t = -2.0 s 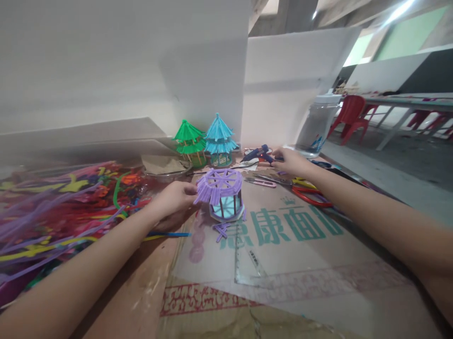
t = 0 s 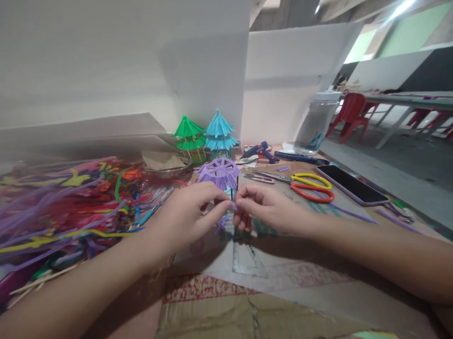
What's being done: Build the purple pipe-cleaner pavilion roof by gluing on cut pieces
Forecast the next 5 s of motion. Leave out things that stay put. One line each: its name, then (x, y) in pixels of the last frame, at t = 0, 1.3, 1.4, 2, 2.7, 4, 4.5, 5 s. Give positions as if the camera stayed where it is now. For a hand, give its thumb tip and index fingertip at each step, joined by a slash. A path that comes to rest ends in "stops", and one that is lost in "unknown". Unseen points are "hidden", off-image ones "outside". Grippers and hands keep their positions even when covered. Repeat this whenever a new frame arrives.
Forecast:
short purple pipe-cleaner piece: (233, 204) (234, 203) (237, 205) (235, 200) (242, 187) (243, 186) (227, 196) (228, 201)
left hand: (228, 202)/(228, 210) (230, 205)/(232, 209) (230, 204)/(230, 208) (226, 196)/(225, 198) (199, 206)/(194, 203) (190, 182)/(183, 192) (222, 191)/(224, 194) (224, 195)/(220, 201)
right hand: (231, 200)/(239, 208) (233, 205)/(237, 207) (238, 190)/(245, 194) (238, 207)/(245, 219) (249, 194)/(254, 209) (247, 194)/(252, 208) (233, 204)/(241, 214) (230, 207)/(232, 211)

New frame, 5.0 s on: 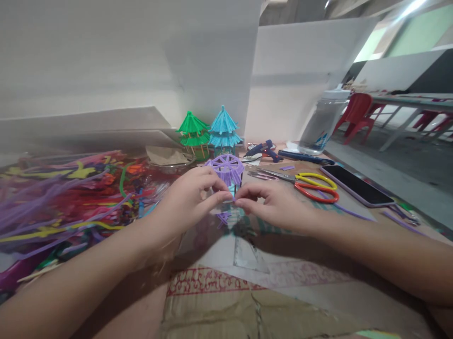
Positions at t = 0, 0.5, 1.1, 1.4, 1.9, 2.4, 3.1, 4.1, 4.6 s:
short purple pipe-cleaner piece: (233, 198) (239, 181) (240, 184) (234, 206) (239, 190) (236, 193) (238, 193) (244, 182) (237, 186)
short purple pipe-cleaner piece: hidden hidden hidden (222, 212) (232, 202) (233, 192) (236, 192) hidden hidden
left hand: (229, 192)/(225, 198) (211, 177)/(203, 185) (199, 203)/(199, 205) (214, 214)/(218, 218) (231, 207)/(228, 214) (237, 193)/(230, 201) (239, 196)/(232, 202) (210, 216)/(208, 226) (220, 180)/(222, 178)
right hand: (235, 204)/(237, 208) (238, 183)/(243, 195) (237, 189)/(242, 193) (238, 212)/(241, 213) (239, 195)/(242, 200) (234, 199)/(240, 208) (234, 202)/(238, 212) (243, 184)/(247, 192) (238, 196)/(242, 205)

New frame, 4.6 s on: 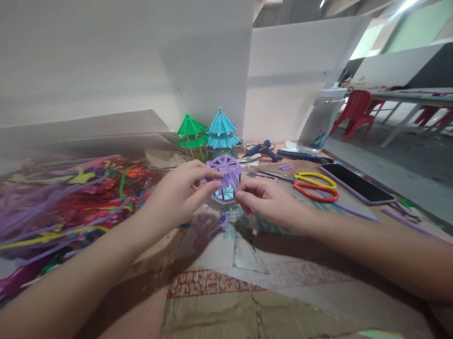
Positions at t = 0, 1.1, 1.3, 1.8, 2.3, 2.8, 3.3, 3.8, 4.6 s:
left hand: (217, 182)/(219, 180) (203, 189)/(205, 182) (211, 195)/(213, 182) (223, 195)/(220, 181) (221, 195)/(221, 182) stops
right hand: (235, 197)/(240, 207) (234, 193)/(241, 201) (230, 199)/(237, 206) (230, 193)/(238, 201) (229, 192)/(236, 201) (236, 200)/(239, 186) (237, 196)/(238, 193) (233, 202)/(235, 186) (237, 195)/(231, 178)

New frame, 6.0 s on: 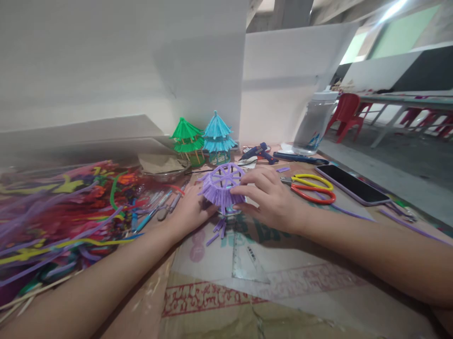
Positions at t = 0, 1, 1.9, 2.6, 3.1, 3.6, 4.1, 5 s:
small pink thread snips: hidden hidden (253, 177) (240, 190) (239, 191) (239, 192) (238, 192) (245, 182)
left hand: (218, 204)/(223, 185) (218, 203)/(222, 191) (216, 201)/(218, 194) stops
right hand: (236, 203)/(233, 193) (239, 205)/(226, 195) (258, 177)/(257, 181) (248, 192)/(246, 184) (244, 193)/(245, 185) (244, 193)/(244, 187) (245, 193)/(245, 186) (252, 181)/(246, 175)

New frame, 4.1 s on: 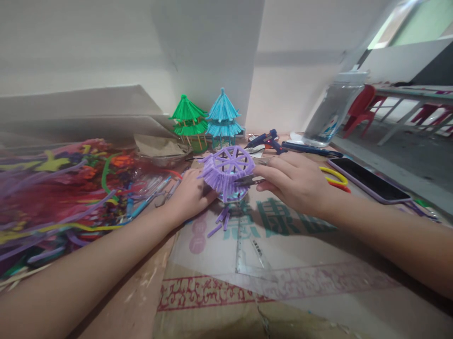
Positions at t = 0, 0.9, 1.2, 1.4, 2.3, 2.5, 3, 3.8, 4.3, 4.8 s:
small pink thread snips: (252, 180) (263, 168) (260, 171) (268, 158) (265, 194) (268, 194) (268, 194) (268, 194) (268, 194) (263, 191)
left hand: (215, 190)/(217, 182) (215, 187)/(219, 184) (215, 187)/(219, 185) (215, 187)/(219, 185) (214, 182)/(214, 180) (212, 183)/(216, 174) (211, 185)/(219, 170) (212, 186)/(218, 172) (215, 184)/(220, 174) (213, 185)/(219, 175)
right hand: (256, 182)/(254, 174) (264, 169)/(256, 163) (260, 175)/(254, 168) (266, 175)/(262, 165) (252, 169)/(255, 178) (260, 166)/(256, 164) (246, 193)/(243, 170) (250, 192)/(247, 164) (261, 178)/(261, 184) (258, 190)/(248, 187)

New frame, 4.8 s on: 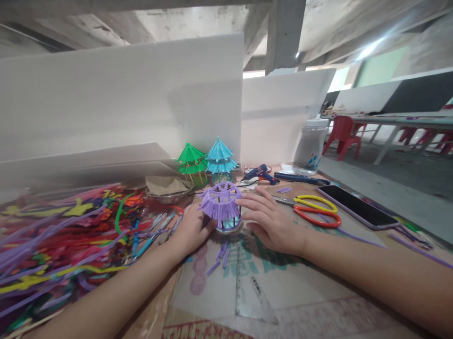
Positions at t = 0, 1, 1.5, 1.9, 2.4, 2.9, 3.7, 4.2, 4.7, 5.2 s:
small pink thread snips: (256, 223) (252, 218) (245, 216) (248, 212) (245, 213) (245, 212) (247, 207) (254, 208) (262, 210) (262, 210)
left hand: (213, 219)/(218, 209) (212, 218)/(214, 214) (210, 220)/(215, 215) (210, 220)/(215, 215) (212, 221)/(216, 216) (212, 221)/(217, 214) (211, 220)/(214, 214) (213, 220)/(210, 217) (214, 218)/(209, 224) (214, 219)/(211, 220)
right hand: (251, 223)/(241, 222) (256, 213)/(254, 217) (248, 225)/(242, 217) (248, 216)/(246, 214) (248, 216)/(246, 212) (247, 215)/(245, 213) (249, 209)/(248, 213) (252, 206)/(254, 203) (340, 208)/(338, 195) (336, 203)/(339, 191)

